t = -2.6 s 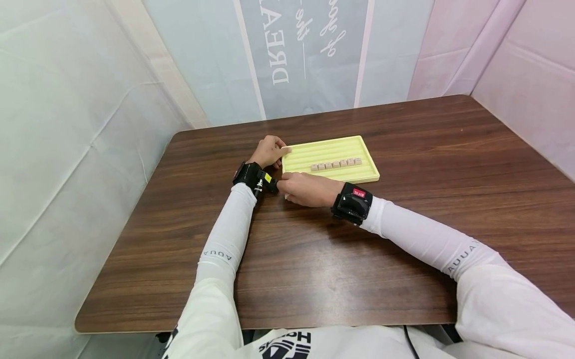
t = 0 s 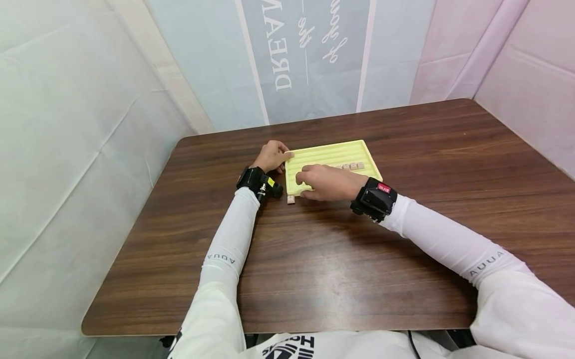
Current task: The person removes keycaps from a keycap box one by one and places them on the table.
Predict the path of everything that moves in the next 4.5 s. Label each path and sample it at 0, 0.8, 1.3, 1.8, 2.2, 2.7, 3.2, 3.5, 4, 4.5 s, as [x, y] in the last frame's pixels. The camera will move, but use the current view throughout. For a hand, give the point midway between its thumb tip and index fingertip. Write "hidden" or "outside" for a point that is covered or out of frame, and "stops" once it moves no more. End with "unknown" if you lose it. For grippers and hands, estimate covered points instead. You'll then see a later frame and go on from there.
right hand: [304, 191] [321, 187] [339, 180] [348, 176] [352, 174] [357, 171] [361, 167] stops

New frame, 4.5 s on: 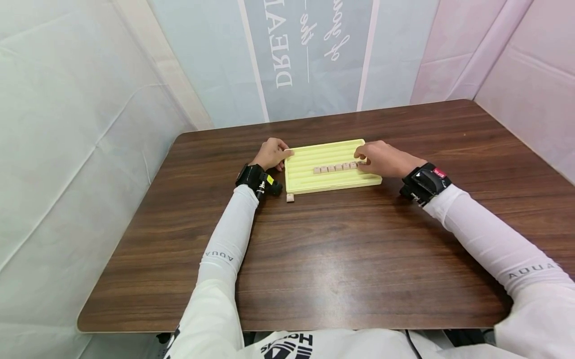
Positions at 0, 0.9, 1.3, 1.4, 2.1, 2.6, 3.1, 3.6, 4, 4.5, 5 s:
small beige keycap: [360, 164] [360, 163] [361, 164] [361, 163] [360, 163] [361, 164] [361, 164] [361, 161] [361, 160] [355, 163] [347, 168]

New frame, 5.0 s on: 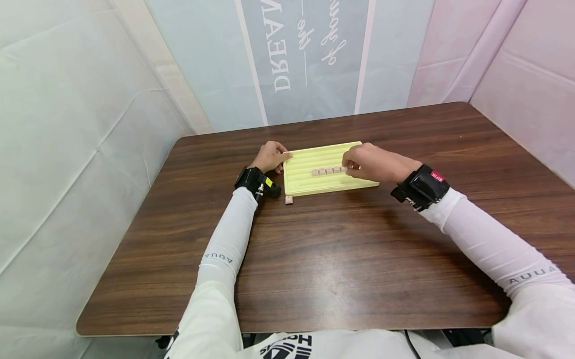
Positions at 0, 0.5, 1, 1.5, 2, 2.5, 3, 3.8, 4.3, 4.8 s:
small beige keycap: [344, 170] [338, 175] [330, 183] [325, 189] [318, 192] [312, 195] [305, 196] [298, 198] stops
right hand: [351, 172] [346, 176] [338, 185] [331, 191] [323, 195] [315, 196] [309, 197] [302, 198] stops

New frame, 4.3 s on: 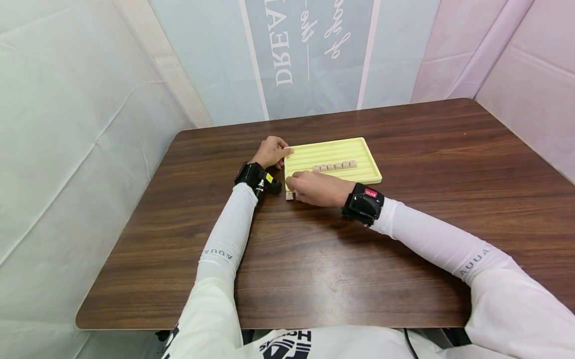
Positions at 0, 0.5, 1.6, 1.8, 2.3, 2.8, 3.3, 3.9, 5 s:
right hand: [299, 194] [300, 195] [298, 197] [299, 197] [299, 197] [295, 194] [304, 187] [312, 185] [330, 177]

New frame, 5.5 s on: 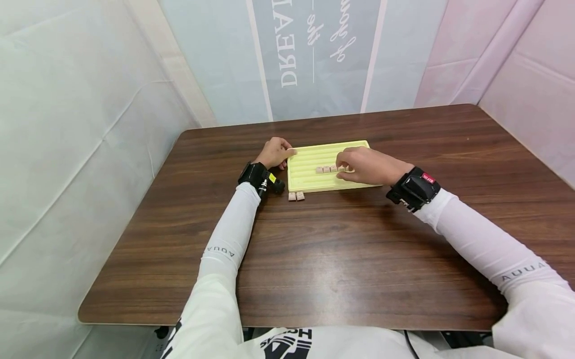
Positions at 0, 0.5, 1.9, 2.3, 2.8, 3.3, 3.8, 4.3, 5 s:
right hand: [344, 174] [351, 170] [360, 164] [357, 165] [357, 165] [359, 168] stops

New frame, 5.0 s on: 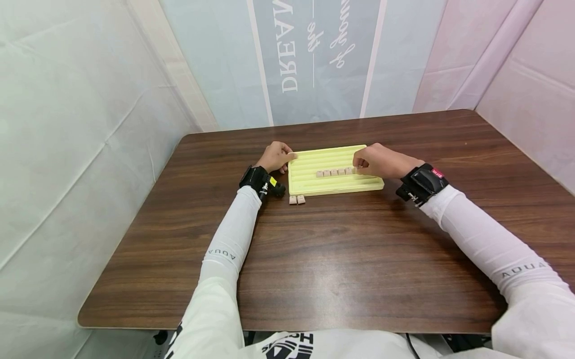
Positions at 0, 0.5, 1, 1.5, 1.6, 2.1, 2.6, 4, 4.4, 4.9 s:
small beige keycap: [356, 170] [359, 160] [350, 165] [343, 168] [338, 168] [323, 177] [308, 188] [308, 197] stops
right hand: [362, 170] [364, 161] [355, 167] [348, 171] [344, 172] [326, 178] [315, 189] [312, 200] stops

